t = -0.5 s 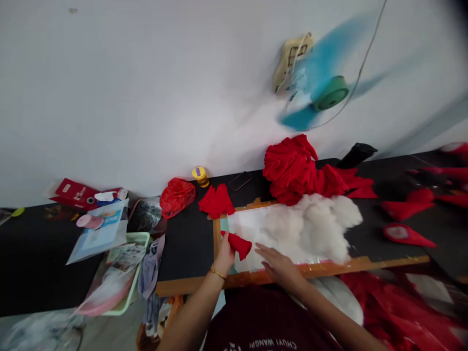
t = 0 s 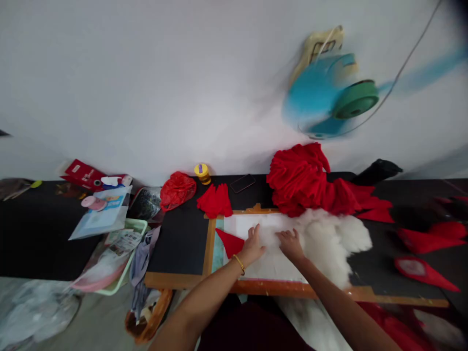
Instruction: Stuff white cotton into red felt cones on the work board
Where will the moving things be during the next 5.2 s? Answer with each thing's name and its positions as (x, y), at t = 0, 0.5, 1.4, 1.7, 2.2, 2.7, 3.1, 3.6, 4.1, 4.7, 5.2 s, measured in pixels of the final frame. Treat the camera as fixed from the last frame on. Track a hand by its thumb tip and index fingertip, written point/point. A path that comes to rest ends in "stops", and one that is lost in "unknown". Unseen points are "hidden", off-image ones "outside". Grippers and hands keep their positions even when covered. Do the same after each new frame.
tuft of white cotton: (270, 235) (260, 232) (243, 248) (237, 245) (239, 246) (246, 253) (246, 252) (245, 257) stops
left hand: (266, 250)/(262, 228) (250, 226)/(247, 226) (242, 240)/(240, 241) (230, 238)/(228, 241) (226, 245)/(222, 249) (236, 250)/(234, 252) (239, 253)/(236, 243) (242, 249)/(238, 248) (241, 252)/(237, 246) (242, 251)/(239, 247) (237, 247)/(235, 246)
right hand: (285, 243)/(275, 237) (296, 241)/(286, 232) (248, 251)/(244, 235) (251, 248)/(248, 235) (249, 252)/(250, 246) unknown

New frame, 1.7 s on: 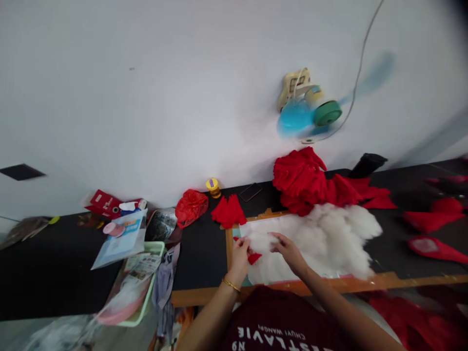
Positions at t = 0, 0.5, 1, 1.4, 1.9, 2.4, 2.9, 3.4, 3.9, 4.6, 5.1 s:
tuft of white cotton: (260, 242) (263, 241) (270, 247) (270, 247) (270, 249) (265, 249) (268, 249) (267, 248) (262, 251) (268, 254) (277, 263)
left hand: (253, 237)/(250, 242) (250, 243)/(247, 249) (260, 247)/(258, 250) (263, 248)/(259, 242) (266, 245)/(262, 246) (264, 249)/(259, 245) (266, 247)/(262, 245) (260, 243)/(258, 245) (261, 251)/(259, 241) (257, 244)/(264, 245) (273, 252)/(281, 258)
right hand: (273, 244)/(268, 234) (273, 247)/(272, 243) unknown

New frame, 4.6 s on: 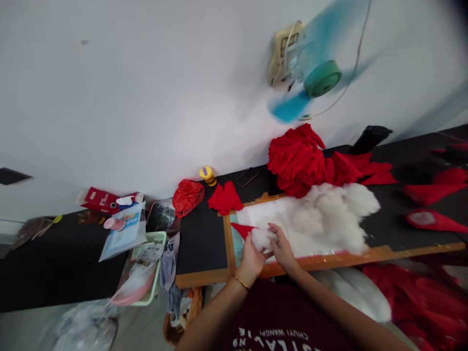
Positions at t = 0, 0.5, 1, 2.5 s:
red felt cone: (244, 231) (244, 231) (245, 224) (213, 222)
tuft of white cotton: (262, 239) (271, 247) (291, 241) hidden
left hand: (251, 230)/(259, 230) (268, 236)/(275, 240) (255, 241)/(256, 232) (213, 206)/(205, 201)
right hand: (271, 240)/(267, 228) (273, 253)/(265, 239) (293, 241)/(290, 242) (226, 227)/(225, 213)

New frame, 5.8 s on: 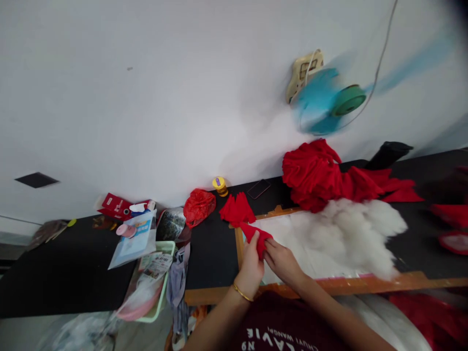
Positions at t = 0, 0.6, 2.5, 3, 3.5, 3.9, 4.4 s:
red felt cone: (257, 237) (260, 237) (257, 259) (246, 246) (249, 246) (246, 254) (240, 255)
left hand: (259, 232)/(258, 233) (269, 236)/(275, 240) (254, 239)/(258, 242) (236, 232)/(239, 229) (235, 237)/(241, 232) (244, 245)/(241, 238) (237, 247)/(239, 245)

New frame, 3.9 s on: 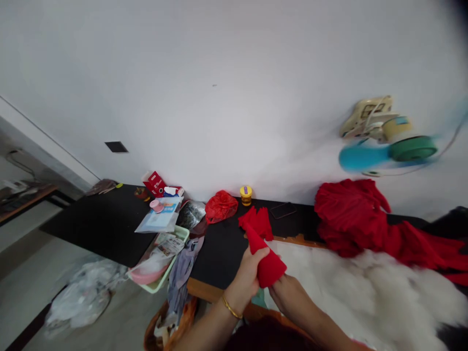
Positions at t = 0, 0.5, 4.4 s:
left hand: (269, 248)/(265, 242) (260, 248)/(261, 248) (268, 243)/(273, 248)
right hand: (274, 284)/(264, 281) (278, 287)/(264, 274) (282, 270)/(271, 260)

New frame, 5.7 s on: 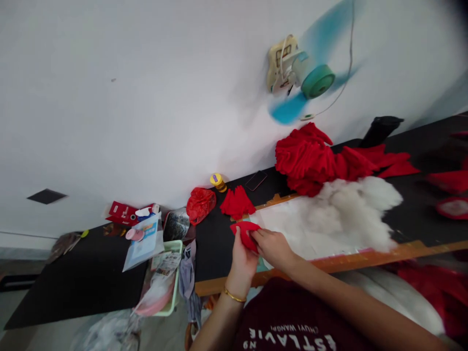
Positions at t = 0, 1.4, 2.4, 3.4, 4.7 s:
red felt cone: (246, 234) (262, 226) (258, 234) (263, 228) (264, 234)
left hand: (240, 227)/(246, 229) (267, 236)/(264, 231) (258, 228)/(257, 234) (262, 245)/(255, 228) (260, 228)/(261, 226)
right hand: (257, 240)/(253, 238) (260, 224)/(262, 227) (258, 234)/(263, 236) (267, 230)/(268, 231) (272, 243)/(271, 249)

